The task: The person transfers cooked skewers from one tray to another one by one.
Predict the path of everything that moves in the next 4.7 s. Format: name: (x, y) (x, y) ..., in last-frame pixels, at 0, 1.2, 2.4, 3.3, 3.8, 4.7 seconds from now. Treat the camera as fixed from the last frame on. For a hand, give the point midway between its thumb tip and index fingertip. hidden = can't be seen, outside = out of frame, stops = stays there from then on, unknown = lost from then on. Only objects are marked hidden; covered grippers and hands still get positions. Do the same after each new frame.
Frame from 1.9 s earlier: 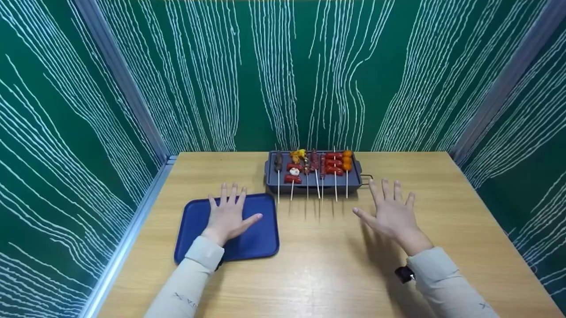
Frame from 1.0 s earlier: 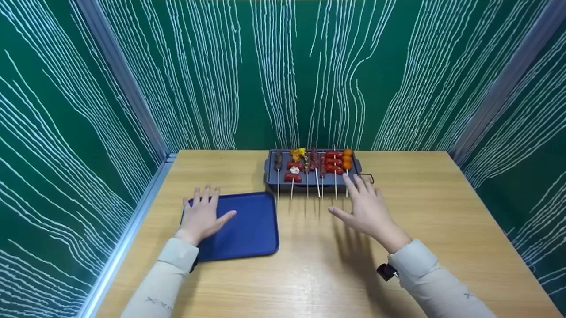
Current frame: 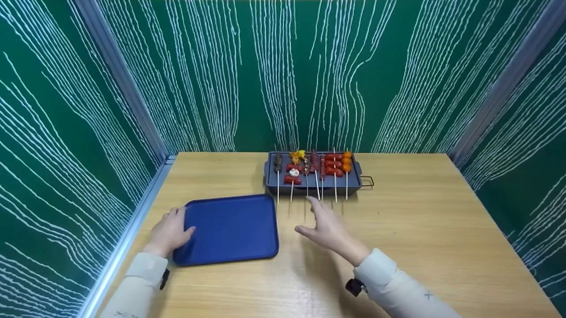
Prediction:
blue rectangular tray: (228, 229) (228, 229) (227, 229) (240, 232) (253, 233) (277, 232)
left hand: (201, 215) (191, 227) (192, 230) (203, 232) (214, 232) (238, 230)
right hand: (313, 210) (291, 234) (289, 232) (302, 234) (315, 236) (342, 237)

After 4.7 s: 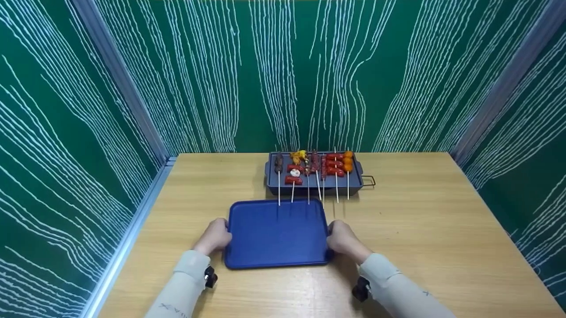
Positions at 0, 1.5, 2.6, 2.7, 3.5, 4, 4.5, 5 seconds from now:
blue rectangular tray: (279, 232) (313, 233) stops
left hand: (239, 231) (272, 229) stops
right hand: (344, 237) (380, 242) (378, 216) (377, 211) (366, 186) (363, 183) (360, 188) (356, 189)

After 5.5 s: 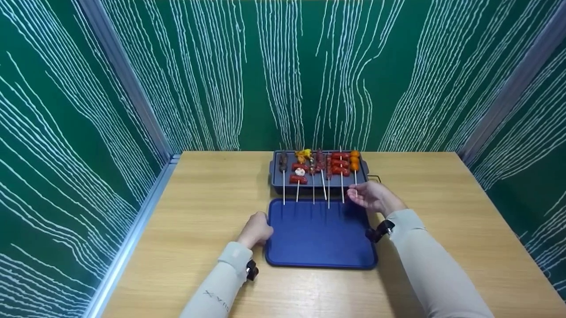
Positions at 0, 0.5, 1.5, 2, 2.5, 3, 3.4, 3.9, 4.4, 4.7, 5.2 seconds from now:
skewer with three orange balls: (355, 167) (356, 165) (364, 159) (367, 160) (372, 166) (368, 174) (368, 184) (367, 203) (363, 217) (361, 223) (361, 226)
right hand: (362, 185) (365, 182) (371, 180) (375, 183) (378, 192) (379, 202) (380, 215) (380, 235) (382, 252) stops

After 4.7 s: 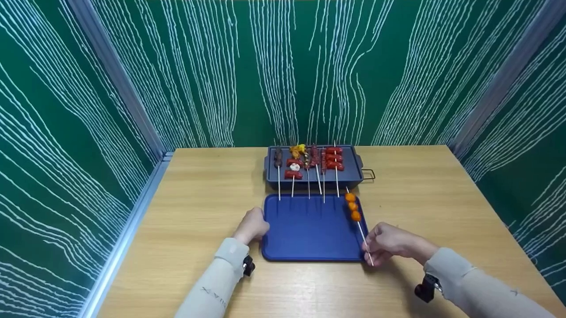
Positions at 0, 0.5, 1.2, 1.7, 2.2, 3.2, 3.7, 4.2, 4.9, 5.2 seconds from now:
right hand: (376, 249) (375, 247) (369, 242) (371, 243) (372, 242) (371, 201) (367, 189) (359, 186) (348, 187) (343, 187)

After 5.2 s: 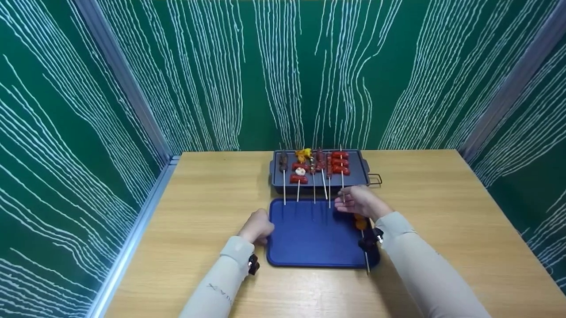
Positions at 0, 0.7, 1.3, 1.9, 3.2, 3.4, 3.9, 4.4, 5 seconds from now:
skewer with three red sausages: (341, 170) (342, 169) (343, 168) (346, 161) (349, 156) (352, 158) (358, 164) (361, 169) (359, 179)
right hand: (349, 192) (349, 189) (355, 186) (357, 181) (363, 180) (365, 182) (371, 188) (373, 197) (374, 206)

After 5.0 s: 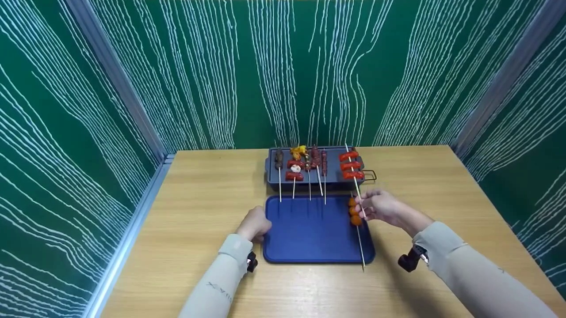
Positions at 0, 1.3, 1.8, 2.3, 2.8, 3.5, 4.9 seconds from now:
skewer with three red sausages: (354, 175) (354, 204) (348, 218) (347, 225) stops
right hand: (369, 202) (369, 231) (368, 247) (366, 254) (361, 251) (363, 249) (350, 201)

